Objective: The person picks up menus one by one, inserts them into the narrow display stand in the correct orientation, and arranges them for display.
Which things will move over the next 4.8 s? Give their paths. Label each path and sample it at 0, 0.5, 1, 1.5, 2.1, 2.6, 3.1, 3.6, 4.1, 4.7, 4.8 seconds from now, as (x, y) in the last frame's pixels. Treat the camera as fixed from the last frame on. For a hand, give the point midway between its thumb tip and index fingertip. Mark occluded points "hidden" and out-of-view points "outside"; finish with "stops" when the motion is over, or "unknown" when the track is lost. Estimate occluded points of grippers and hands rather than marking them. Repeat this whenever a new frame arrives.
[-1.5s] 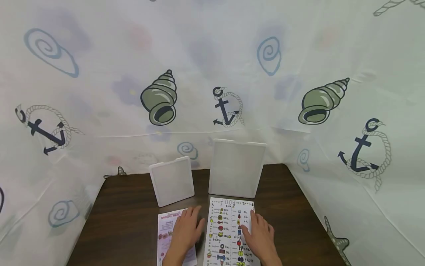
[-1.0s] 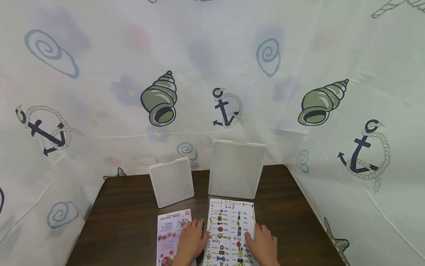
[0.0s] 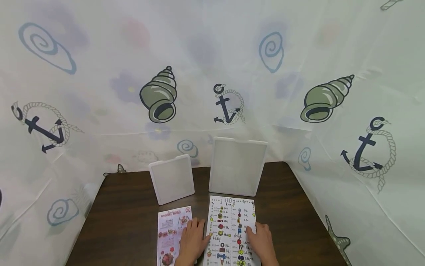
hand-drawn food menu sheet: (232, 232) (230, 232) (230, 232) (230, 232) (228, 232) (229, 230) (231, 230) (229, 225) (228, 221) (227, 215) (227, 214)
left hand: (203, 228) (203, 228) (203, 228) (202, 227) (202, 226) (200, 221) (205, 219) (202, 216) (200, 212) (198, 205) (197, 204)
right hand: (246, 225) (245, 223) (249, 221) (248, 221) (248, 220) (248, 216) (247, 214) (248, 212) (249, 210) (247, 206) (246, 206)

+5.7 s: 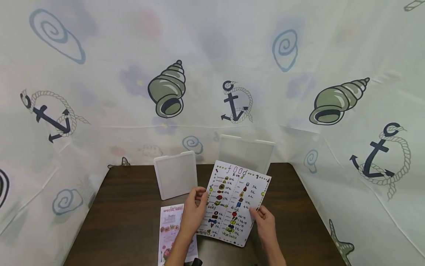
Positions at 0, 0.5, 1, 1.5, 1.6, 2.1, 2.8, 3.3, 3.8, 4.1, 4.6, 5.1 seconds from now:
hand-drawn food menu sheet: (234, 202) (236, 196) (238, 193) (240, 187) (239, 186) (238, 183) (240, 175) (242, 168) (244, 161) (246, 157) (250, 155) (254, 150)
left hand: (202, 191) (203, 193) (203, 196) (203, 197) (202, 197) (201, 196) (202, 189) (203, 181) (206, 176) (207, 173) (210, 168) (212, 161)
right hand: (244, 205) (247, 198) (248, 195) (251, 190) (250, 189) (251, 186) (252, 178) (253, 171) (256, 165) stops

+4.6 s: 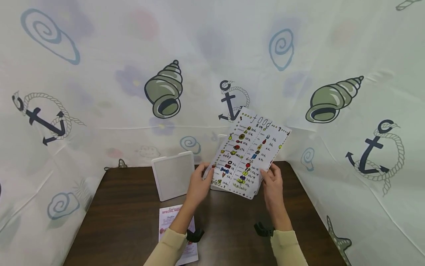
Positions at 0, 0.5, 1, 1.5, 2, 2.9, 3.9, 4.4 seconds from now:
hand-drawn food menu sheet: (248, 154) (252, 149) (250, 143) (253, 136) (255, 132) (258, 116) (262, 98) (261, 94)
left hand: (209, 168) (211, 161) (211, 157) (214, 154) (214, 154) (215, 150) (215, 134) (215, 130)
right hand: (258, 165) (257, 162) (257, 155) (261, 150) (264, 145) (266, 128) (267, 116) (266, 112)

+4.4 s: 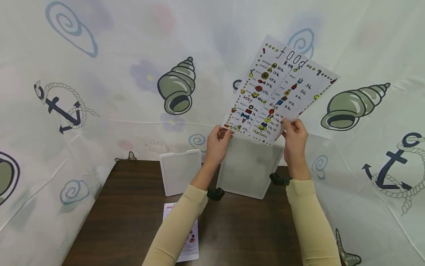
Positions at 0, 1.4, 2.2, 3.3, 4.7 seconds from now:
hand-drawn food menu sheet: (276, 96) (273, 104) (270, 103) (267, 103) (266, 108)

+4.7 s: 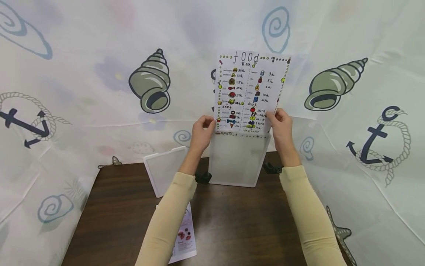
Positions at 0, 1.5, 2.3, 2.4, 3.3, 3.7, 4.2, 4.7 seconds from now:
hand-drawn food menu sheet: (247, 98) (248, 111) (245, 117) (245, 118) (243, 126) (243, 128) (243, 129) (241, 134)
right hand: (261, 110) (267, 109) (268, 108) (268, 109) (268, 108) (271, 102) (273, 102) (270, 106)

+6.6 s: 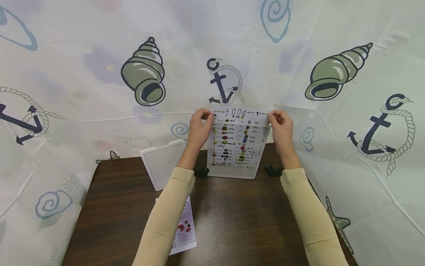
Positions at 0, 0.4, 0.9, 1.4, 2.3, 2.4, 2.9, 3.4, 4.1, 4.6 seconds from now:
hand-drawn food menu sheet: (237, 140) (236, 142) (236, 143) (236, 146) (236, 149) stops
left hand: (207, 115) (207, 117) (207, 119) (208, 119) (207, 119) (207, 118) (197, 116) (173, 134) (134, 186) (138, 210)
right hand: (263, 114) (262, 117) (262, 120) (260, 122) (260, 122) (261, 121) (267, 119) (249, 133) (210, 175) (195, 200)

